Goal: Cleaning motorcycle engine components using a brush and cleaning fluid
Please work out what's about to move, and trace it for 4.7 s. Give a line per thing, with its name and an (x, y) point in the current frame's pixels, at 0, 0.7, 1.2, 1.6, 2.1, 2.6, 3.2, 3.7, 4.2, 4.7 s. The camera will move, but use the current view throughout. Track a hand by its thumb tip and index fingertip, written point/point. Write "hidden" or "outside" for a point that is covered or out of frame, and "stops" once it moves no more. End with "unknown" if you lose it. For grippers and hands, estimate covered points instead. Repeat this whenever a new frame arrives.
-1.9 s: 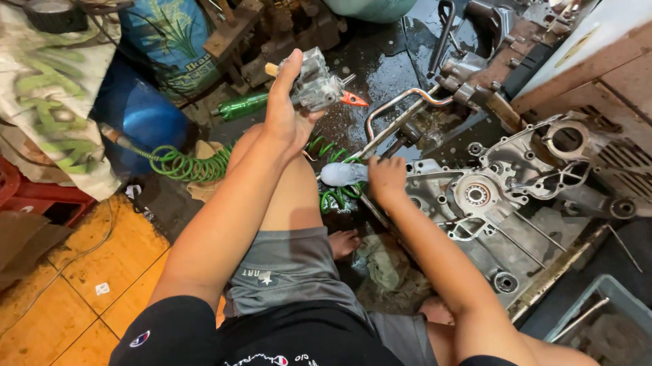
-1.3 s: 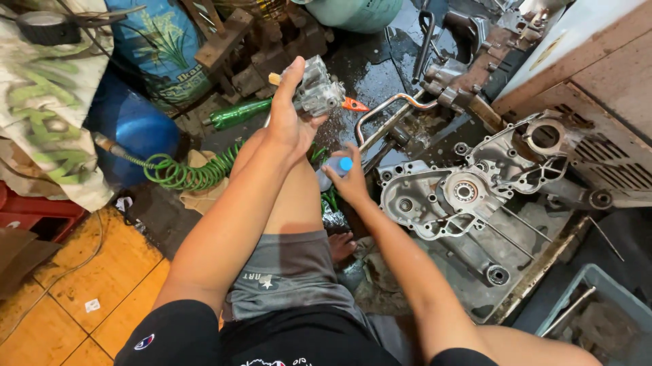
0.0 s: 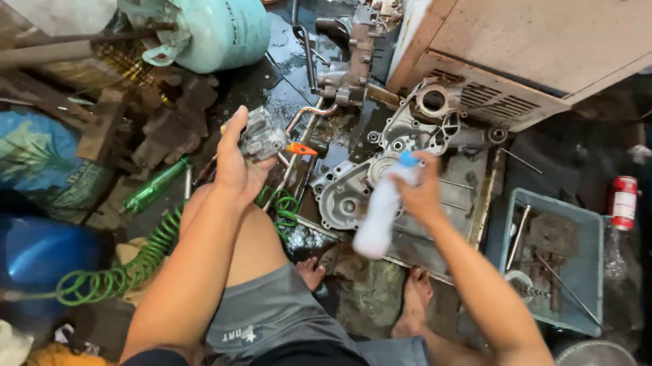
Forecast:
small grey metal engine part: (262, 136) (311, 153) (382, 162) (446, 176) (448, 177) (448, 178) (445, 175) (441, 175) (455, 184) (462, 187)
orange-handled brush: (291, 147) (341, 166) (409, 181) (457, 196) (449, 198) (448, 198) (455, 195) (449, 193) (463, 207) (480, 206)
clear plastic bottle with blue cap: (385, 205) (528, 157) (562, 184) (554, 192) (529, 196) (535, 199) (531, 201) (527, 203) (536, 193) (554, 196)
left hand: (237, 116)/(252, 124) (291, 128)/(306, 137) (371, 137)/(385, 148) (452, 140)/(442, 154) (461, 147)/(432, 159) (460, 148)/(434, 161) (449, 143)/(445, 154) (452, 144)/(428, 156) (465, 159)/(453, 162) (461, 161)/(456, 168)
right hand: (426, 165)/(449, 137) (532, 148)/(550, 129) (575, 172)/(638, 156) (533, 172)/(565, 155) (511, 182)/(516, 174) (516, 184)/(522, 176) (510, 185)/(515, 176) (502, 183)/(509, 177) (514, 172)/(528, 171) (535, 180)/(545, 181)

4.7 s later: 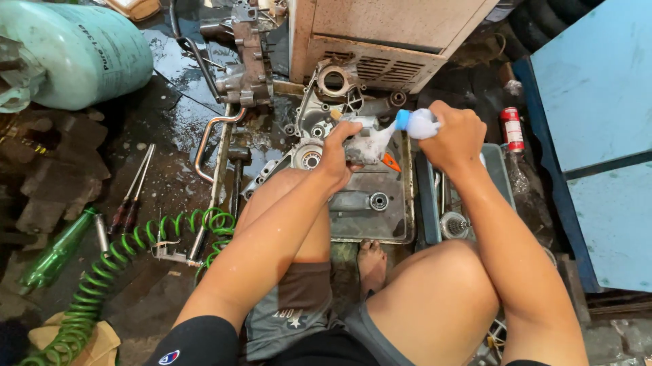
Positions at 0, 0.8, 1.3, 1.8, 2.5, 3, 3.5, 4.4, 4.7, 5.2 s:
small grey metal engine part: (366, 145) (279, 153) (255, 171) (287, 173) (340, 168) (383, 164) (365, 162) (333, 164) (327, 165) (330, 159)
orange-handled brush: (385, 159) (311, 162) (308, 167) (357, 109) (404, 154) (446, 159) (402, 161) (382, 152) (378, 151) (386, 145)
clear plastic bottle with blue cap: (442, 133) (338, 274) (327, 277) stops
left hand: (357, 122)/(357, 129) (257, 122)/(269, 133) (222, 139)/(248, 146) (257, 156)/(269, 145) (320, 144)/(317, 142) (364, 139)/(366, 135) (351, 137)/(356, 132) (312, 148)/(334, 135) (306, 153)/(333, 132) (310, 146)/(332, 131)
right hand: (426, 125)/(433, 123) (322, 275)/(318, 248) (293, 190)/(295, 137) (353, 104)/(338, 102) (387, 155)/(387, 162) (429, 158)/(425, 167) (385, 158)/(385, 166) (367, 143)/(370, 163) (367, 141)/(365, 156) (377, 135)/(375, 150)

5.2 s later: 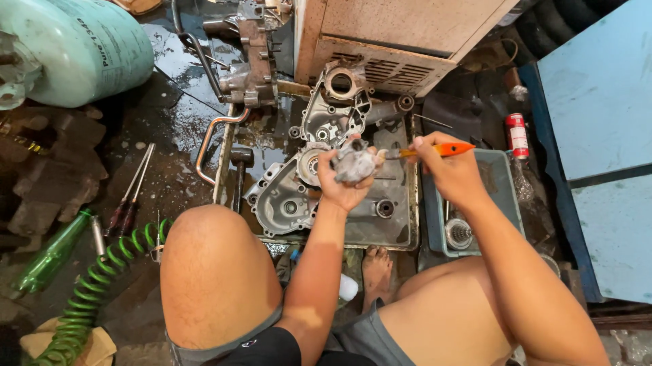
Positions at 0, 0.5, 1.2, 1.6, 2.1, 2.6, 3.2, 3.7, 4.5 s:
small grey metal engine part: (354, 163) (368, 159) (373, 161) (376, 159) (371, 156) (379, 163) (382, 165) (374, 161) (383, 167)
orange-handled brush: (423, 151) (416, 159) (419, 164) (422, 162) (420, 155) (430, 147) (438, 143) (436, 149) (422, 158)
left hand: (333, 148)/(356, 134) (352, 134)/(353, 135) (364, 149)/(354, 137) (400, 179)/(374, 140) (388, 174)/(367, 138) (383, 183)/(379, 147) (385, 185)/(381, 147) (386, 181)/(368, 144) (389, 190)/(380, 150)
right hand: (414, 141)/(410, 156) (400, 157)/(396, 165) (408, 156)/(406, 170) (414, 154)/(407, 163) (407, 153)/(403, 168) (420, 137)/(414, 152) (432, 134)/(423, 147) (434, 133)/(420, 145) (409, 152)/(405, 161)

